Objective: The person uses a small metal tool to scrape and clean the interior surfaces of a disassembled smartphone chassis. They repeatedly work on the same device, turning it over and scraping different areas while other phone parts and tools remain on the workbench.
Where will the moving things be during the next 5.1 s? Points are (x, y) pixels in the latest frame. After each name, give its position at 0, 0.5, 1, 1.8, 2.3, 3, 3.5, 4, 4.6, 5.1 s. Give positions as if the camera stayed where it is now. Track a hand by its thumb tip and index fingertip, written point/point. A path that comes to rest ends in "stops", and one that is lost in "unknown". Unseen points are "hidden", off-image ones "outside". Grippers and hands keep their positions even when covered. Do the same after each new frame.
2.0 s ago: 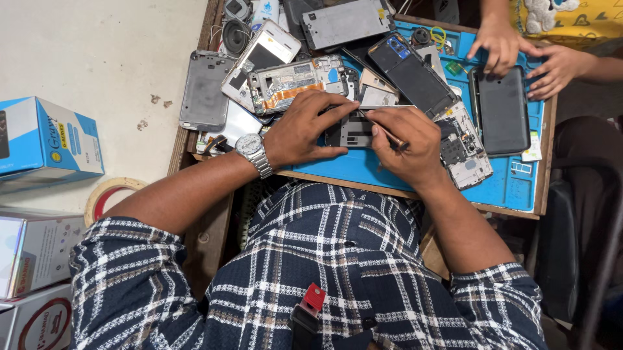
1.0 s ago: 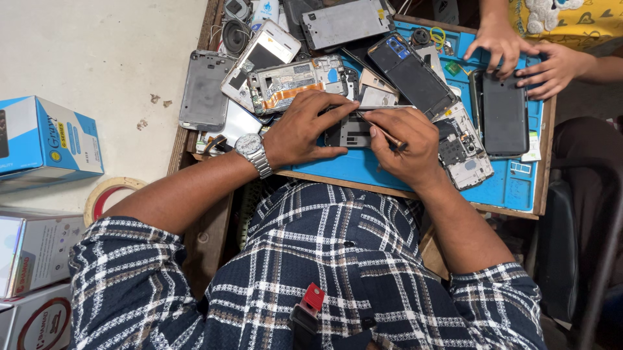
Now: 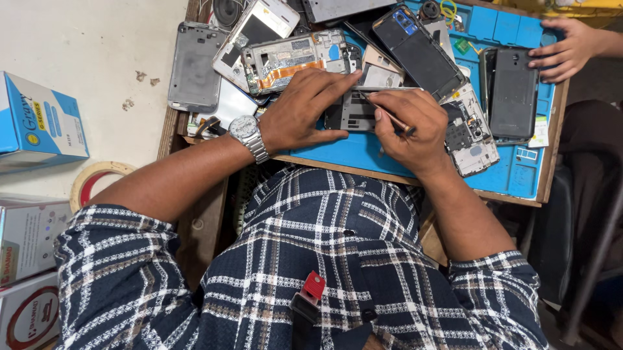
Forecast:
left hand: (346, 142)/(358, 72) (346, 141)/(361, 76) (345, 140)/(361, 82) (346, 139)/(360, 82) stops

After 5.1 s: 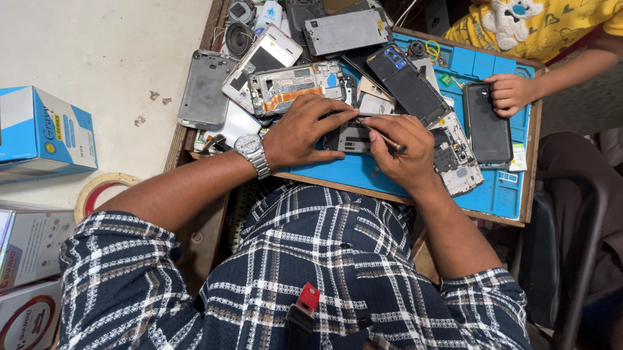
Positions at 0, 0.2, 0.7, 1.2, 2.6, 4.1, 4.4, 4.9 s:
gray smartphone chassis with black strips: (367, 136) (367, 135) (365, 135) (364, 134) (358, 163) stops
small brass-tipped screwdriver: (383, 135) (384, 136) (383, 135) (377, 133) (364, 129) (360, 136) stops
left hand: (341, 162)/(357, 112) (342, 162)/(355, 98) (342, 162)/(351, 92) (341, 164)/(351, 95) (335, 141)/(338, 128) stops
right hand: (371, 130)/(368, 122) (375, 129)/(371, 121) (374, 130)/(371, 122) (368, 130)/(365, 121) (356, 129)/(362, 110) (348, 136)/(358, 124) (344, 137)/(364, 123) (345, 139)/(363, 128)

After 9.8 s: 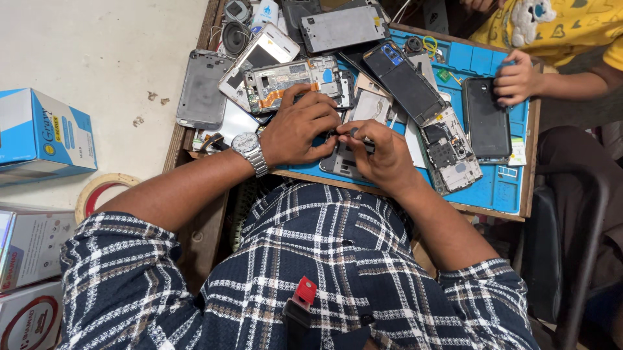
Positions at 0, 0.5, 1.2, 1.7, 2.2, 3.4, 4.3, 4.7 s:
gray smartphone chassis with black strips: (356, 163) (357, 163) (367, 170) (368, 171) (359, 164) stops
left hand: (335, 141)/(335, 127) (337, 143)/(337, 128) (329, 161)/(332, 143) (330, 160)/(331, 142) (334, 163)/(333, 131) stops
right hand: (346, 137)/(359, 130) (342, 141)/(367, 126) (352, 143)/(375, 130) (354, 144)/(376, 133) (345, 141)/(358, 130) (340, 141)/(351, 134) (337, 146)/(347, 140) (337, 143)/(353, 138)

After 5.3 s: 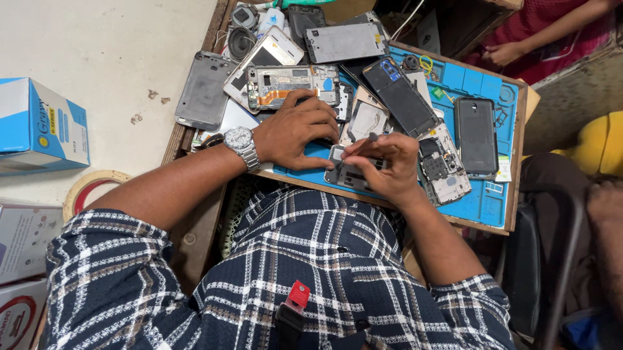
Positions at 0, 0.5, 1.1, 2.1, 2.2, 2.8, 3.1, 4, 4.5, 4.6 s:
gray smartphone chassis with black strips: (363, 173) (361, 177) (362, 178) (361, 177) (364, 173) (354, 166) (324, 117) (337, 95) stops
small brass-tipped screwdriver: (363, 147) (356, 157) (362, 169) (361, 179) (363, 165) (425, 124) (395, 119) hidden hidden hidden
thin flat metal scraper: (388, 142) (388, 142) (388, 142) (388, 142) (388, 142) (388, 142) (388, 142) (375, 145) (373, 148) (376, 150)
left hand: (331, 169)/(331, 143) (331, 167)/(339, 153) (328, 171)/(335, 157) (330, 165)/(336, 158) (335, 178)/(337, 155) (322, 164)/(336, 151) (298, 103)/(304, 97) (311, 84)/(323, 73) (308, 78)/(323, 71) (307, 80)/(323, 72)
right hand: (352, 160)/(377, 140) (345, 166)/(364, 148) (355, 175)/(376, 160) (345, 182)/(357, 175) (356, 173)/(377, 160) (444, 114)/(492, 97) (405, 118)/(424, 100) (398, 129)/(392, 127) (395, 138)/(393, 133) (404, 145)/(397, 140)

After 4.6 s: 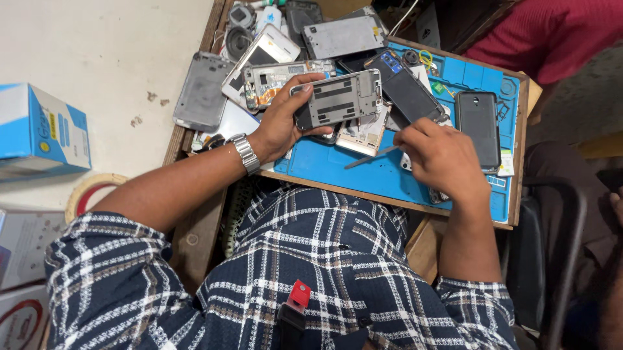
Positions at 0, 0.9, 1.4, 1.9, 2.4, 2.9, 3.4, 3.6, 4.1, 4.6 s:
gray smartphone chassis with black strips: (336, 100) (352, 113) (356, 115) (357, 114) (355, 111) (356, 113) (356, 113) (356, 113) (356, 111) (356, 107)
thin flat metal scraper: (379, 154) (394, 126) (367, 138) (368, 138) (374, 136) (381, 137) (364, 135) (373, 132) (401, 132) (394, 136)
left hand: (308, 85)/(323, 77) (337, 115)/(346, 88) (338, 118)/(350, 94) (339, 118)/(350, 94) (337, 115)/(348, 92) (338, 118)/(352, 93) (335, 118)/(348, 89) (335, 117)/(346, 89) (337, 116)/(349, 90) (335, 114)/(347, 82)
right hand: (408, 148)/(400, 143) (375, 124)/(378, 121) (355, 124)/(354, 111) (357, 122)/(355, 111) (358, 119)/(354, 106) (365, 116)/(368, 106) (355, 129)/(352, 116) (364, 123)/(361, 111) (393, 115)/(383, 107) (388, 124)/(383, 128)

